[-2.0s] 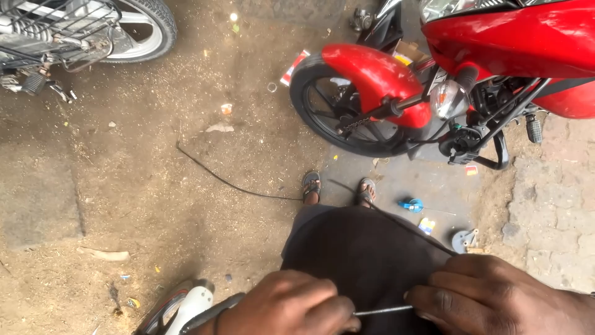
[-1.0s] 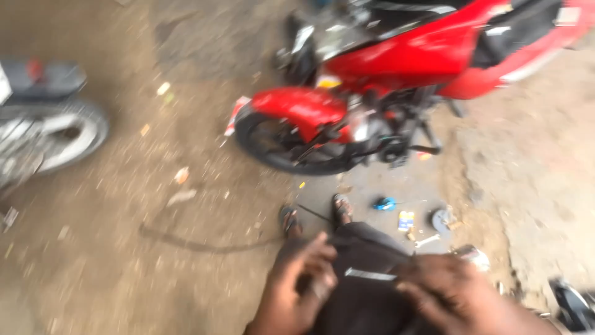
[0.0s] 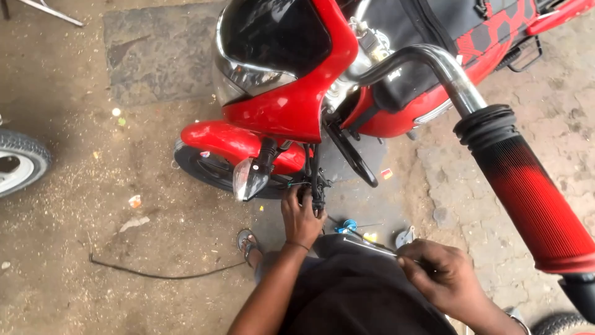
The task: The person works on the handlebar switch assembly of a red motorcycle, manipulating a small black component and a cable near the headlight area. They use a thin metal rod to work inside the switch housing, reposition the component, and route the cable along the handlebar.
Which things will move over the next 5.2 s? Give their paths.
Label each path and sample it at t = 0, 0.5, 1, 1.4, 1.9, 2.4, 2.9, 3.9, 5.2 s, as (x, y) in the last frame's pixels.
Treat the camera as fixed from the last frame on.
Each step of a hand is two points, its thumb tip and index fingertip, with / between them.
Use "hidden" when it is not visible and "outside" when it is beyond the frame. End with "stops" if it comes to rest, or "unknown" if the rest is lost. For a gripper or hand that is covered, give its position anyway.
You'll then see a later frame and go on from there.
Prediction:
black handlebar switch housing: (311, 197) (309, 246) (300, 257) (310, 270) (307, 272) (307, 273) (312, 273) (288, 255) (320, 257)
black control cable with metal wire tip: (381, 248) (385, 227) (361, 234) (354, 220) (336, 234) (334, 240) (320, 240) (321, 239) (333, 238)
left hand: (321, 209)/(307, 187) (322, 265)/(296, 225) (305, 275)/(297, 236) (334, 299)/(302, 238) (290, 270)/(288, 244) (288, 269)/(293, 248) (295, 262)/(292, 250) (266, 233)/(274, 231) (295, 232)/(302, 231)
right hand: (405, 262)/(405, 258) (399, 241)/(395, 236) (374, 241)/(368, 233) (362, 222)/(356, 217) (345, 240)/(342, 238) (341, 242)/(334, 241) (330, 242)/(321, 242) (333, 240)/(322, 232) (338, 244)/(330, 235)

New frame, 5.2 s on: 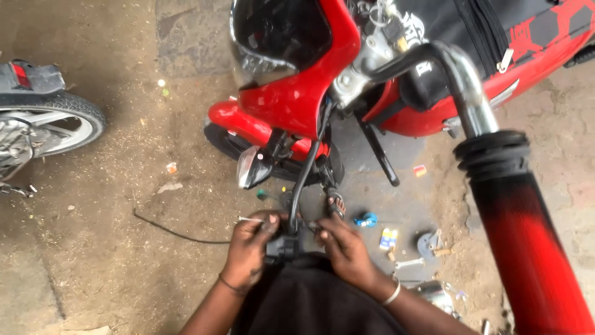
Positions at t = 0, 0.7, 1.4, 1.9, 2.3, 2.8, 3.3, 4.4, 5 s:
black handlebar switch housing: (283, 248) (243, 227) (274, 241) (253, 234) (267, 243) (246, 220) (261, 238) (259, 235) (250, 221)
black control cable with metal wire tip: (314, 226) (364, 218) (371, 218) (361, 277) (371, 207) (369, 291) (297, 220) (297, 224) (334, 188)
left hand: (274, 216)/(283, 216) (256, 205)/(260, 208) (268, 217)/(271, 210) (264, 210)/(271, 213) (270, 219)/(274, 217) (265, 210)/(273, 211) (251, 241)/(272, 212) (263, 257)/(270, 220) (253, 246)/(259, 204)
right hand: (320, 232)/(313, 222) (288, 237)/(291, 230) (301, 227)/(306, 224) (291, 240)/(300, 233) (303, 234)/(295, 237) (288, 245)/(298, 238) (298, 219)/(294, 220) (287, 235)/(286, 240) (300, 233)/(298, 227)

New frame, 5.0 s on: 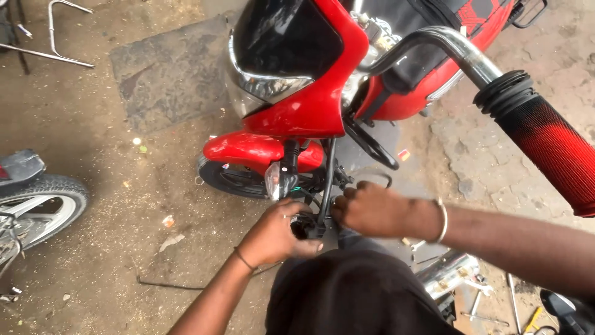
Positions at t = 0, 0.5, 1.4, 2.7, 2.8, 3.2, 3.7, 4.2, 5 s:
black handlebar switch housing: (308, 226) (318, 225) (341, 224) (324, 227) (321, 223) (333, 217) (308, 177) (382, 257) (321, 242)
black control cable with metal wire tip: (374, 175) (375, 181) (364, 219) (341, 213) (343, 216) (359, 179) (382, 109) (398, 176) (411, 149)
left hand: (320, 247)/(309, 208) (328, 244)/(322, 222) (355, 245)/(340, 221) (345, 243)/(322, 203) (336, 237)/(318, 200) (353, 229)/(331, 194) (306, 169)/(283, 140) (388, 243)/(343, 206) (331, 250)/(297, 205)
right hand: (355, 225)/(350, 222) (346, 233)/(350, 224) (361, 229)/(337, 213) (341, 224)/(332, 213) (339, 224)/(328, 206) (365, 188)/(364, 186) (448, 150)/(436, 152) (441, 212)/(442, 203) (558, 194)/(519, 183)

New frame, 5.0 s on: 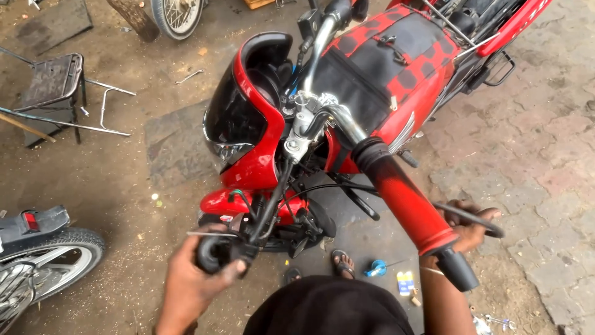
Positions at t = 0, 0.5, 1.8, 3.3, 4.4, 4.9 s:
black handlebar switch housing: (226, 254) (267, 284) (256, 279) (276, 288) stops
black control cable with metal wire tip: (367, 189) (381, 236) (351, 182) (153, 184) (236, 104) (167, 146)
left hand: (248, 267)/(228, 231) (280, 302)/(264, 246) (276, 300)/(265, 255) (216, 198)/(230, 194) (277, 147)/(269, 129) (263, 182)/(247, 169)
right hand: (504, 223)/(467, 215) (525, 263)/(487, 242) (320, 210)/(315, 210) (301, 181)/(293, 171) (306, 180)/(290, 173) (301, 177)/(296, 168)

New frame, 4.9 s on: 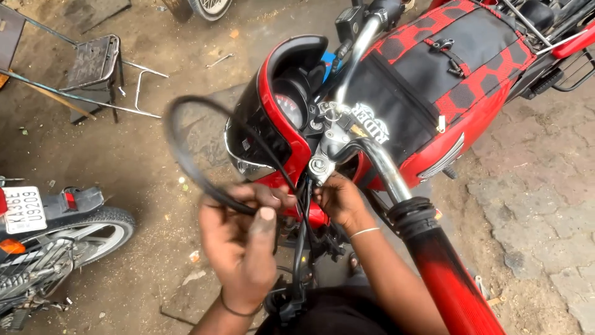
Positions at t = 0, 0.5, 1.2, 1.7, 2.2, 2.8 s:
black control cable with metal wire tip: (181, 149) (192, 128) (228, 124) (268, 105) (287, 78) (247, 189)
left hand: (276, 202)/(259, 186) (227, 163)/(253, 165) (288, 147)/(291, 141) (292, 141)/(293, 134) (310, 104)/(241, 40) (250, 95)/(256, 84)
right hand: (321, 181)/(316, 170) (317, 175)/(312, 163) (316, 186)/(322, 172) (337, 186)/(345, 179) (333, 186)/(338, 176) (335, 186)/(334, 186)

